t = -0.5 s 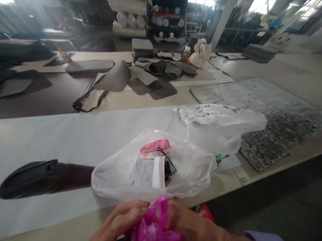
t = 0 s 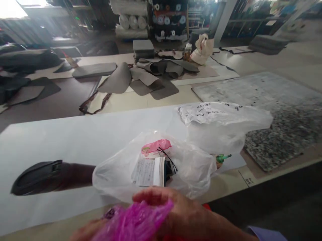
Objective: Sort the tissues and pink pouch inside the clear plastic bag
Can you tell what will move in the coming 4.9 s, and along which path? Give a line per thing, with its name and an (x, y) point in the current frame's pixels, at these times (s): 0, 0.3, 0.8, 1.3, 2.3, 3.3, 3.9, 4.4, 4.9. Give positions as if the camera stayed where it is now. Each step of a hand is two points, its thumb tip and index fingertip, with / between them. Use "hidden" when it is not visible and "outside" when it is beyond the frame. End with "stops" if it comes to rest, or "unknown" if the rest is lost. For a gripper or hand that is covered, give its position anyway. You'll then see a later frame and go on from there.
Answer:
clear plastic bag: (153, 169) (153, 169) (153, 169) (153, 169) (153, 169) (153, 169) (153, 159) (162, 165) (161, 167)
crumpled magenta plastic bag: (135, 223) (150, 209) (133, 215) (144, 209) (171, 163) (164, 162) (158, 174) (153, 185) (154, 185)
stack of folded white tissues: (159, 172) (159, 172) (159, 172) (159, 172) (159, 172) (152, 173) (162, 170) (169, 167) (167, 167)
right hand: outside/(134, 210) (158, 198)/(159, 195) (155, 228)/(139, 203) (145, 210)/(136, 192) (173, 164)/(173, 159) (166, 160)/(165, 164) unknown

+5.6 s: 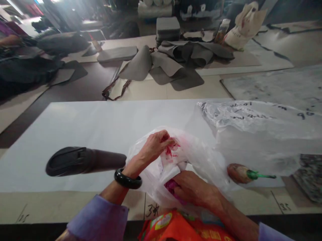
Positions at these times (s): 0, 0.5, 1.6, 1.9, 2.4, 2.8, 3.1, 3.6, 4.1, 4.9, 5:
crumpled magenta plastic bag: (172, 186) (190, 177) (188, 154) (189, 156) (185, 155) (185, 158) (184, 159) (181, 152) hidden hidden hidden
pink printed pouch: (172, 149) (180, 152) (184, 150) (182, 150) (182, 156) (183, 155) (182, 156) (180, 156) (178, 158) (179, 149) (179, 148)
stack of folded white tissues: (172, 174) (183, 188) stops
left hand: (174, 140)/(168, 144) (175, 149)/(182, 146) (184, 151)/(187, 152) (179, 154)/(180, 152) (181, 154)/(180, 154) (179, 158)/(180, 157) (179, 157)/(179, 156) (175, 150)/(177, 146) (175, 157)/(179, 154) stops
right hand: (177, 187)/(170, 186) (195, 177)/(186, 175) (190, 150)/(186, 146) (185, 161)/(182, 142) (186, 153)/(185, 149) (188, 156)/(185, 151) (186, 153)/(184, 148) (188, 151)/(186, 147) (179, 155)/(177, 151) (191, 154)/(188, 144) (190, 154)/(189, 143)

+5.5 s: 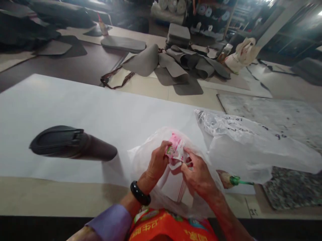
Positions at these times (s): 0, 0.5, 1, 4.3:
clear plastic bag: (174, 173) (174, 173) (167, 167) (174, 173)
pink printed pouch: (176, 147) (170, 144) (171, 140) (178, 146)
left hand: (164, 156)/(172, 146) (159, 153)/(167, 143) (142, 156)/(134, 147) (147, 172)/(146, 149)

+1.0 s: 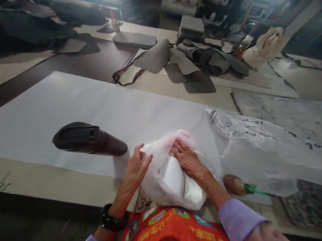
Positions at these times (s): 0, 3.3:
clear plastic bag: (176, 169) (186, 176)
pink printed pouch: (180, 140) (189, 148)
left hand: (151, 155)/(143, 145) (159, 174)/(156, 150)
right hand: (175, 156)/(169, 150) (208, 181)/(215, 154)

